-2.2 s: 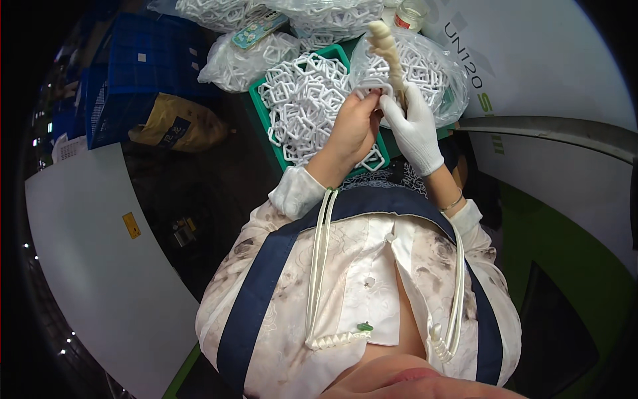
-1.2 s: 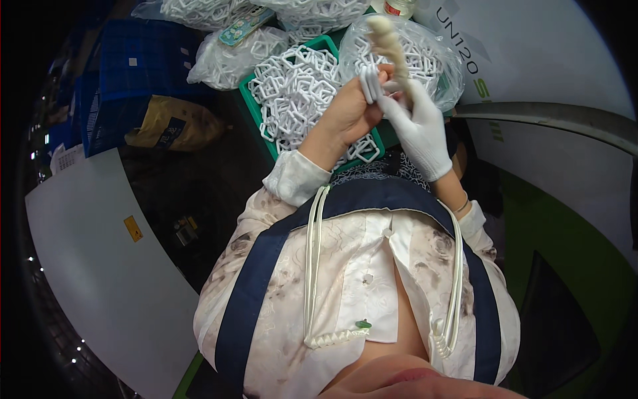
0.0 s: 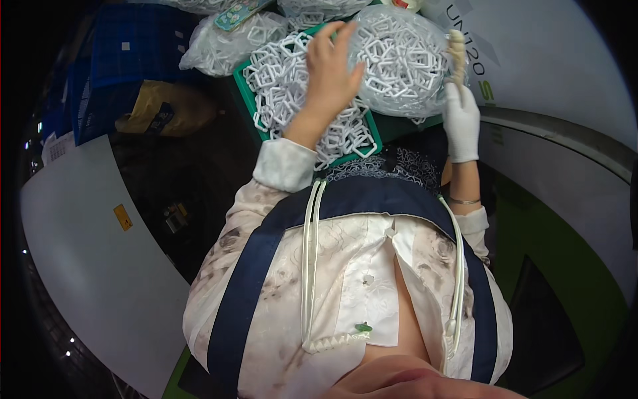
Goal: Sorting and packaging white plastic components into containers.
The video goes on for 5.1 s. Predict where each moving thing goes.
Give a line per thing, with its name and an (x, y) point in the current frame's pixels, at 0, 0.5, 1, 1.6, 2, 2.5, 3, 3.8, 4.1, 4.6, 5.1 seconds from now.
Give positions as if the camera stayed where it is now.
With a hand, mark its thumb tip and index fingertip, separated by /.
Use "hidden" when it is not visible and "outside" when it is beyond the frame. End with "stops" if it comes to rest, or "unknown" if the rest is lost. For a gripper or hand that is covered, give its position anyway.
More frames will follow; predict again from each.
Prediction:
cream tape-wrapped hand tool: (459, 68) (448, 71) (446, 65) (443, 68) (392, 61) (379, 52) (387, 53) (376, 58) (499, 53) (458, 67) (413, 87)
bunch of white plastic links: hidden hidden (271, 51) (292, 46) (302, 59) (355, 82) (385, 85) (363, 84) (449, 61) hidden hidden
left hand: (358, 62)/(349, 27) (297, 77)/(289, 66) (276, 55)/(273, 47) (296, 49)/(287, 42) (304, 61)/(307, 48) (359, 70)/(361, 62) (374, 85)/(382, 65) (372, 67)/(396, 63) (358, 51)/(371, 40) (337, 60)/(323, 25) (299, 47)/(295, 36)
right hand: (449, 84)/(444, 84) (447, 91)/(436, 94) (442, 88)/(432, 89) (440, 91)/(429, 91) (403, 91)/(395, 87) (368, 104)/(381, 73) (389, 91)/(398, 84) (367, 101)/(370, 86) (460, 77)/(457, 78) (452, 88)/(446, 90) (429, 106)/(428, 107)

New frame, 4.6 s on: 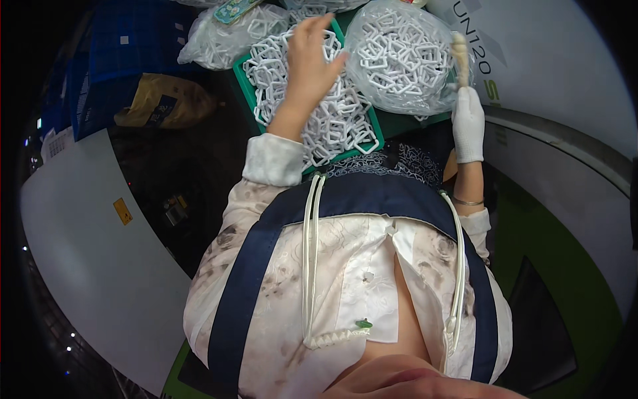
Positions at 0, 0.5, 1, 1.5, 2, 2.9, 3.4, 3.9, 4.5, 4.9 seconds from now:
cream tape-wrapped hand tool: (463, 66) (417, 84) (429, 82) (424, 83) (412, 80) (347, 40) (391, 49) (390, 42) (400, 53) (406, 50)
bunch of white plastic links: hidden hidden (327, 42) (329, 52) (290, 55) (346, 70) (345, 57) (386, 78) (380, 76) (377, 84)
left hand: (341, 55)/(328, 20) (302, 41)/(298, 30) (333, 52)/(321, 46) (334, 66)/(320, 55) (298, 60)/(288, 51) (349, 76)/(344, 55) (345, 58)/(342, 45) (373, 74)/(383, 57) (393, 66)/(421, 61) (387, 74)/(414, 60)
right hand: (457, 87)/(450, 87) (433, 103)/(431, 104) (444, 103)/(439, 105) (441, 106)/(436, 107) (432, 103)/(426, 104) (356, 79)/(361, 70) (389, 84)/(383, 77) (388, 89)/(399, 76) (392, 96)/(392, 85) (394, 90)/(396, 82)

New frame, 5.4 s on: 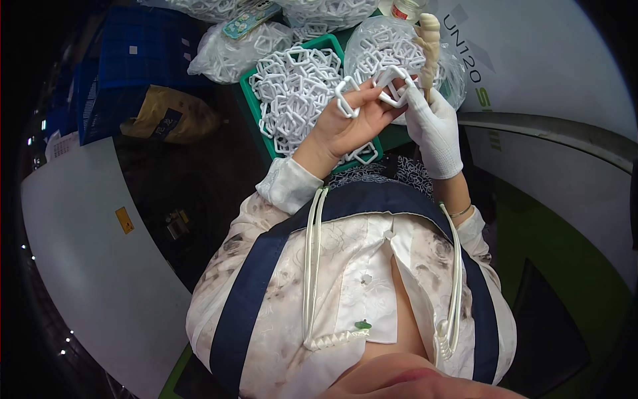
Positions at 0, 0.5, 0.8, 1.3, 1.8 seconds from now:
cream tape-wrapped hand tool: (430, 60) (442, 62) (427, 83) (436, 82) (440, 85)
left hand: (379, 85)/(399, 70) (374, 60)/(366, 30) (324, 66)/(310, 41) (280, 76)/(273, 63) (287, 52)/(293, 44)
right hand: (415, 87)/(404, 87) (446, 79)/(442, 80) (434, 100)/(433, 101) (448, 99)/(447, 100) (453, 106)/(449, 107)

